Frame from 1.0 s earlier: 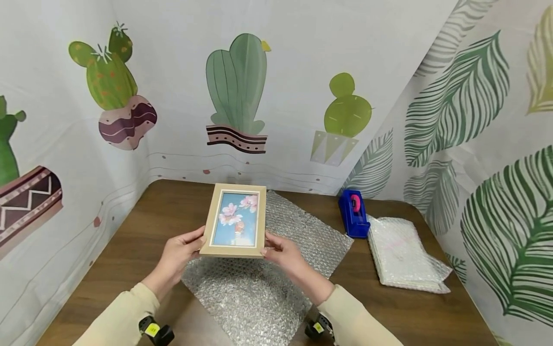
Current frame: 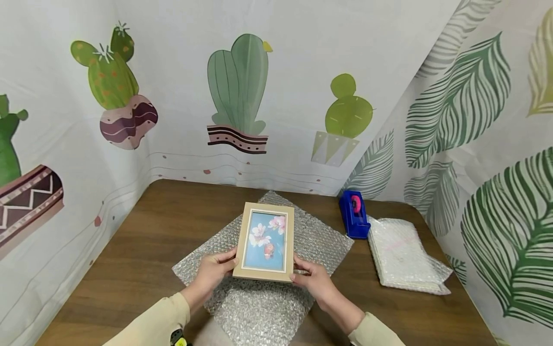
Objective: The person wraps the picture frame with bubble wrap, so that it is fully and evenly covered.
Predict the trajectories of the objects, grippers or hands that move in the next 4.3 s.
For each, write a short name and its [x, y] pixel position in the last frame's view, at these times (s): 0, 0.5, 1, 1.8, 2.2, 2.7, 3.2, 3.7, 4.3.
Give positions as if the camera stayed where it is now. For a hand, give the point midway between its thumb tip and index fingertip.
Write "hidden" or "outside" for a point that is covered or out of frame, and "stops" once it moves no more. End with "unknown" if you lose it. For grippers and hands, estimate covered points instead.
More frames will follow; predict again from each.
left hand: [238, 255] [241, 257] [243, 261] [245, 261] [244, 262] [247, 259] [254, 264] [252, 263] [249, 261]
right hand: [292, 267] [294, 270] [293, 273] [294, 272] [294, 272] [288, 300] [279, 344] [277, 342] [275, 285]

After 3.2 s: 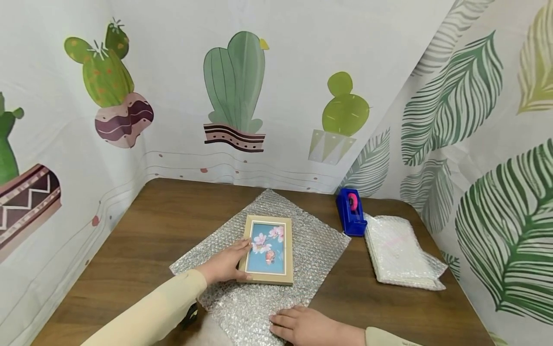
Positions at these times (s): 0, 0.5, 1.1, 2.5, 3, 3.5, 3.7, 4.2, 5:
left hand: [252, 262] [249, 261] [247, 259] [221, 270] [261, 266] [267, 266] stops
right hand: [277, 342] [275, 340] [273, 283] [271, 252] [271, 247] [273, 244] [277, 229] [298, 207] [275, 202]

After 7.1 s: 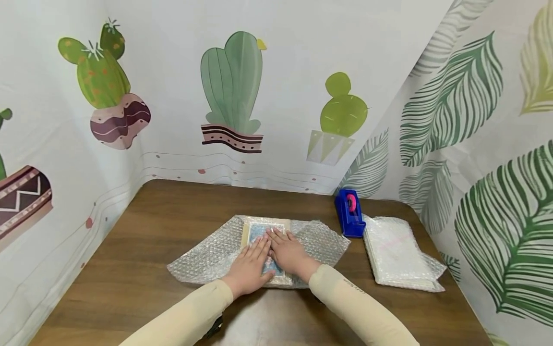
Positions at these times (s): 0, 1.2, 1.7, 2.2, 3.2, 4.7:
left hand: [271, 258] [273, 261] [273, 262] [273, 262] [273, 263] [270, 275]
right hand: [267, 245] [346, 256] [322, 238] [317, 226] [267, 229] [262, 229]

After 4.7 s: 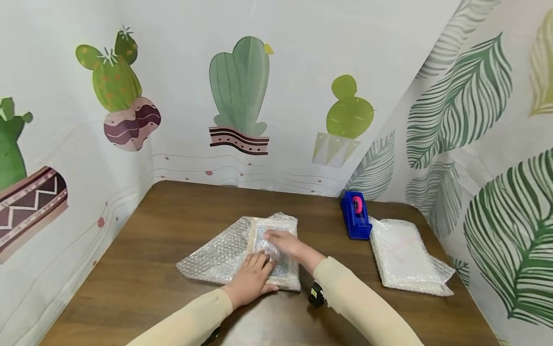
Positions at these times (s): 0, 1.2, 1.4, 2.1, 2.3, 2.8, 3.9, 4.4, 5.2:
left hand: [276, 276] [278, 277] [278, 276] [280, 278] [280, 278] [281, 277] [273, 276] [239, 278] [230, 289]
right hand: [268, 230] [288, 221] [288, 220] [290, 223] [284, 223] [279, 221] [274, 235] stops

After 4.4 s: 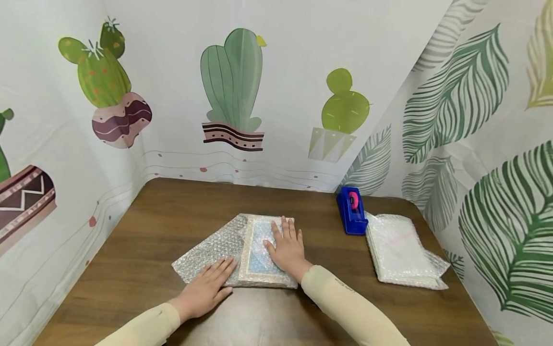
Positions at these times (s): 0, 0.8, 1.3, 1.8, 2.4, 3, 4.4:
clear bubble wrap sheet: [259, 251] [259, 251] [259, 250] [260, 250] [261, 250] [268, 250] [271, 250]
left hand: [235, 276] [225, 288] [232, 281] [236, 274] [222, 255] [262, 257] [281, 279]

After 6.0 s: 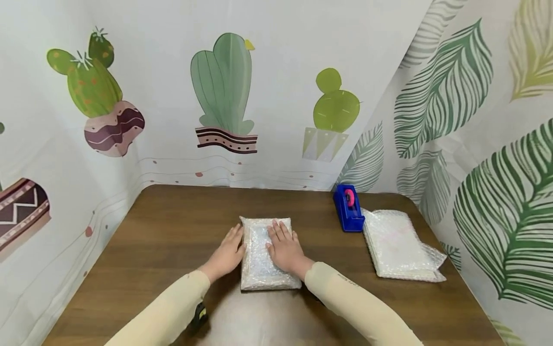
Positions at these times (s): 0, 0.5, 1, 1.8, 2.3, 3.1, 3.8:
left hand: [247, 240] [255, 233] [267, 269] [271, 274] stops
right hand: [268, 236] [269, 236] [268, 237] [299, 227] [362, 210] [360, 212] [355, 210]

